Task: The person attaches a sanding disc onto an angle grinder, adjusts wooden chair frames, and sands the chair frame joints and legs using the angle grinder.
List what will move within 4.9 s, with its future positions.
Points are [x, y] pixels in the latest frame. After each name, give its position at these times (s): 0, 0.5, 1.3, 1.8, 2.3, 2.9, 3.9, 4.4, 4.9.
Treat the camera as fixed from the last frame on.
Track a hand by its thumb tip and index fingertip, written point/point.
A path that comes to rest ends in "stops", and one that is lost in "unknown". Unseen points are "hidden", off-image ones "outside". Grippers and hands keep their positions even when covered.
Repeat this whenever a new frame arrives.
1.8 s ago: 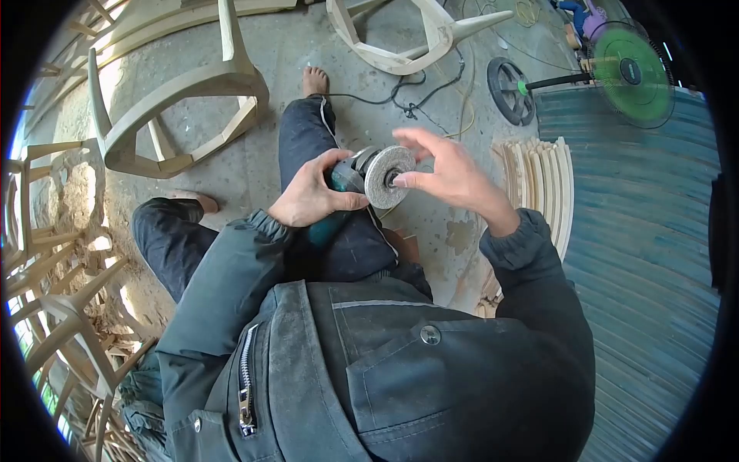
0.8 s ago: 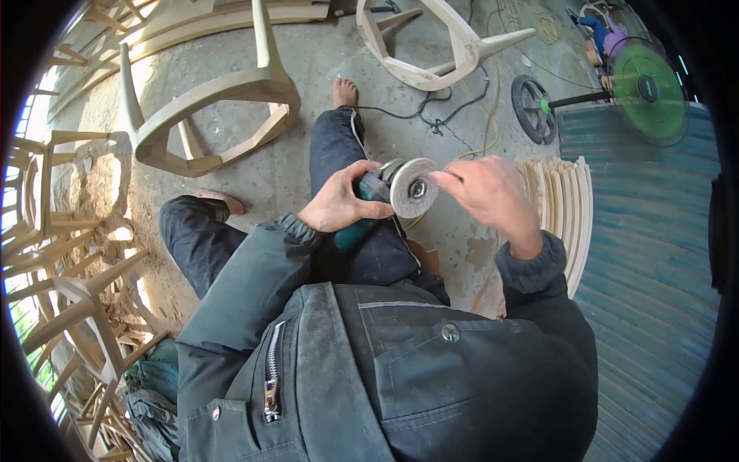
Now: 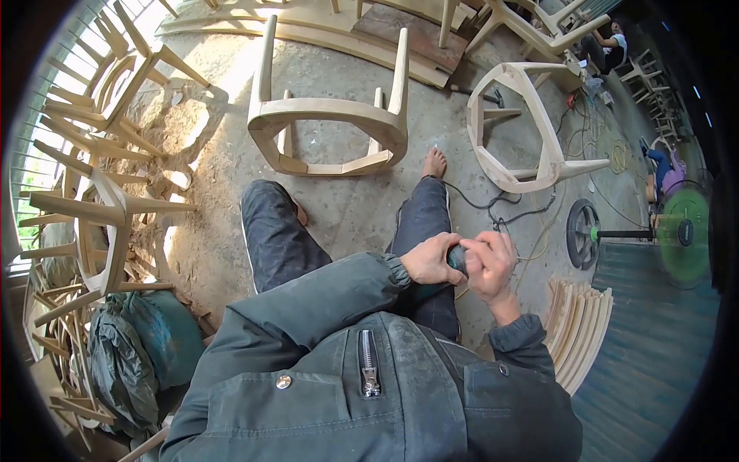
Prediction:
teal angle grinder with sanding disc: [457, 258] [457, 255] [458, 255] [421, 253] [355, 210] [416, 195] [527, 138] [610, 161] [649, 235]
left hand: [458, 282]/[463, 246] [461, 280]/[463, 245] [458, 283]/[459, 245] [422, 289]/[421, 247] [362, 226]/[395, 218] [416, 251]/[408, 230] [511, 219]/[501, 163] [581, 222]/[581, 159] [493, 182]/[529, 160]
right hand: [465, 256]/[472, 235] [467, 242]/[473, 228] [486, 233]/[485, 225] [453, 206]/[456, 203] [410, 191]/[380, 195] [456, 192]/[451, 160] [571, 161]/[553, 124] [673, 196]/[646, 139] [644, 225]/[656, 218]

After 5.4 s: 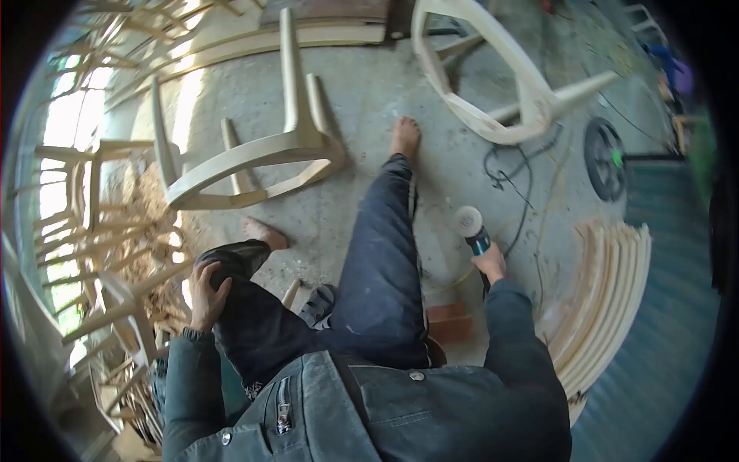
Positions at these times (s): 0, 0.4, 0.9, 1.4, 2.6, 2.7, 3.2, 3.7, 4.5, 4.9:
teal angle grinder with sanding disc: [477, 240] [455, 232] [463, 251] stops
tan wooden chair frame: [252, 162] [252, 162] [271, 152] [215, 188] [179, 235] stops
pale wooden chair frame: [487, 69] [487, 69] [487, 69] [458, 53] [337, 90] [338, 100] [323, 118] [262, 157] [282, 201] [307, 237]
left hand: [227, 282]/[217, 265] [242, 184]/[236, 154] [315, 85]/[304, 92] [168, 156]/[170, 162] [136, 267]/[132, 270] [134, 255]/[129, 253] [229, 211]/[226, 205] [201, 211]/[224, 205] [207, 253]/[226, 242] [219, 274]/[227, 268]
right hand: [474, 261]/[486, 247] [457, 246]/[467, 241] [511, 123]/[522, 100] [484, 65]/[492, 60] [330, 97]/[336, 82] [329, 109]/[334, 92] [305, 123]/[311, 101] [214, 148]/[239, 108] [307, 154]/[291, 111] [429, 115]/[410, 127]

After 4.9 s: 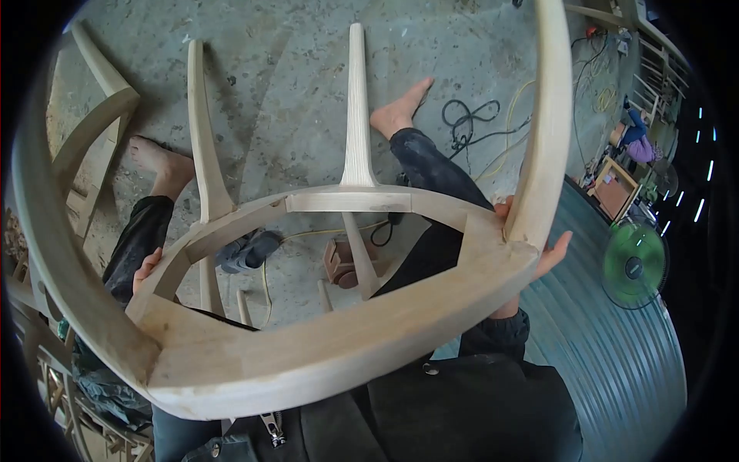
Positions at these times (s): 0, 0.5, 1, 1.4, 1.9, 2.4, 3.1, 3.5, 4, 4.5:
pale wooden chair frame: [335, 277] [326, 275] [313, 262] [299, 147] outside hidden [294, 33] [311, 49] stops
left hand: [142, 292]/[147, 273] [147, 300]/[151, 280] [140, 307]/[138, 268] [65, 306]/[76, 257] [114, 165]/[92, 167] [99, 99]/[152, 78] [104, 198]/[101, 185] [167, 313]/[123, 301] [202, 335]/[138, 321] [167, 320]/[115, 304]
right hand: [567, 229]/[525, 188] [554, 236]/[521, 201] [578, 237]/[558, 184] [567, 186]/[535, 147] [464, 94]/[452, 78] outside [367, 273]/[364, 240] [441, 212]/[444, 209] [353, 221]/[373, 207] [360, 243]/[366, 239]

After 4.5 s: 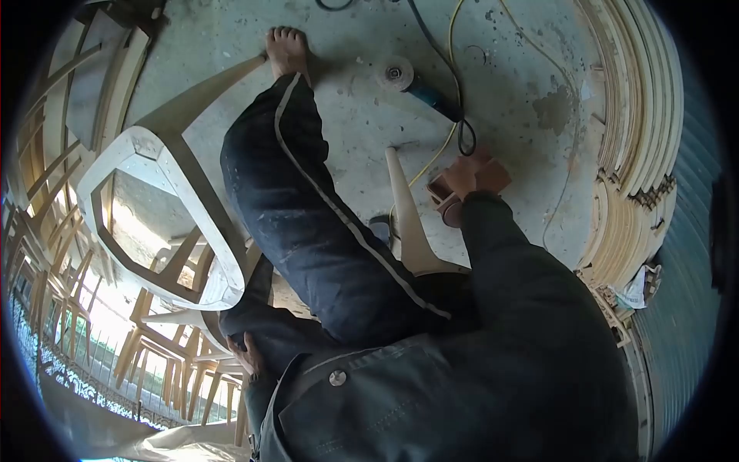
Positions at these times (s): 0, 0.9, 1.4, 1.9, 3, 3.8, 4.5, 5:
teal angle grinder with sanding disc: [421, 90] [390, 83] [353, 118] outside [269, 430] [276, 427] [281, 440] [285, 433]
pale wooden chair frame: [167, 219] [167, 219] [167, 219] [167, 219] [167, 219] [167, 219] [180, 250] [190, 209]
left hand: [245, 333]/[224, 335] [249, 331]/[225, 335] [256, 344]/[237, 350] [307, 457]/[242, 435] [287, 439]/[278, 407] [277, 429]/[267, 410] [233, 352]/[223, 327] [275, 286]/[255, 280]
right hand: [441, 170]/[450, 159] [258, 39]/[260, 38] [326, 146]/[329, 89] outside [278, 461]/[241, 439] [282, 451]/[249, 441] outside/[242, 443] [276, 461]/[252, 433]

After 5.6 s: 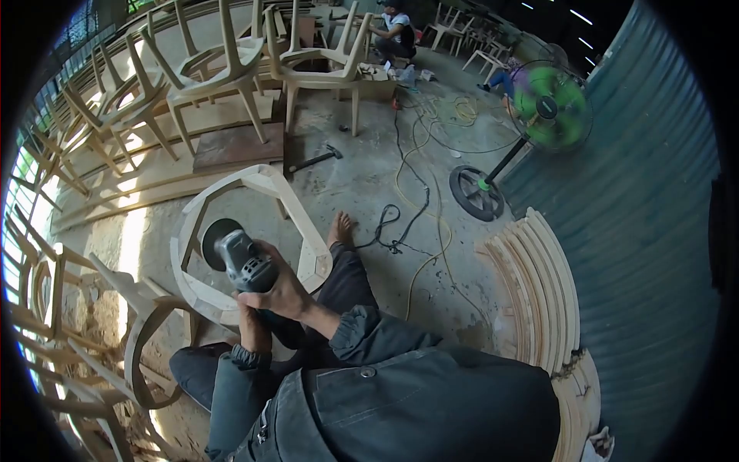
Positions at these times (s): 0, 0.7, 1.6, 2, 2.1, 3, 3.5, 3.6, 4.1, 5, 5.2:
teal angle grinder with sanding disc: [263, 289] [277, 294] [273, 289] [266, 274] [261, 269] [220, 262] [236, 273] [247, 277] [232, 260] [206, 246] [209, 248]
pale wooden chair frame: [251, 240] [251, 240] [251, 240] [247, 258] [246, 258] [248, 262] [254, 272] [252, 270] [249, 257] [236, 251] [236, 251]
left hand: [232, 293]/[257, 275] [255, 293]/[272, 278] [209, 307]/[209, 304] [183, 285]/[178, 291] [184, 284]/[181, 289] [182, 283]/[180, 287] [184, 287]/[182, 290] [185, 287]/[183, 291] [183, 285]/[180, 290] [189, 239]/[211, 238] [195, 243]/[213, 243]
right hand: [244, 296]/[254, 243] [257, 290]/[273, 252] [263, 269]/[263, 267] [254, 254]/[255, 263] [247, 250]/[251, 258] [204, 250]/[209, 265] [217, 260]/[225, 277] [229, 265]/[238, 282] [222, 243]/[223, 257] [221, 247]/[192, 237] [223, 253]/[194, 239]

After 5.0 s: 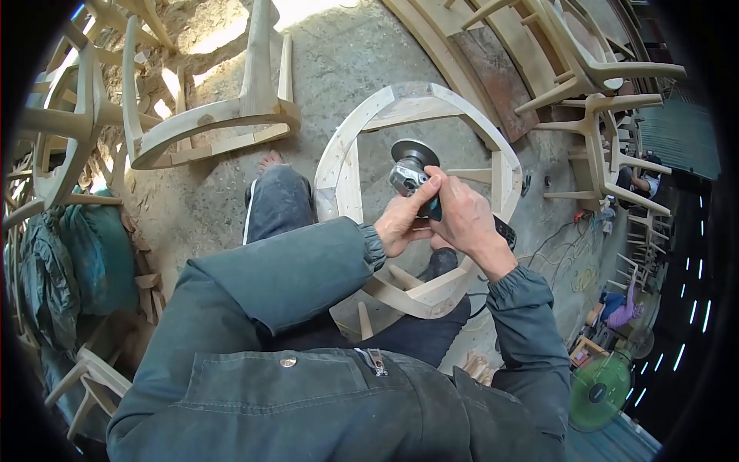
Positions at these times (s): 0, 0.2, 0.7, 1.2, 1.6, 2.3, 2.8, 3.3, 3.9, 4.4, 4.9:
teal angle grinder with sanding disc: [431, 199] [422, 191] [428, 184] [421, 161] [428, 168] [441, 154] [436, 152] [438, 152] [434, 151] [446, 152] [425, 152]
left hand: [434, 178]/[440, 191] [424, 174]/[425, 181] [415, 169]/[413, 176] [403, 150]/[401, 158] [413, 158]/[410, 164] [422, 146]/[425, 153] [415, 146]/[418, 152] [417, 145]/[420, 150] [412, 145]/[417, 152] [427, 144]/[430, 153] [402, 148]/[405, 154]
right hand: [437, 219]/[432, 168] [423, 212]/[427, 164] [443, 200]/[440, 172] [439, 173]/[430, 147] [444, 181]/[438, 156] [462, 165]/[453, 140] [458, 162]/[446, 135] [460, 163]/[448, 135] [456, 159]/[445, 134] [468, 164]/[458, 136] [446, 159]/[436, 136]

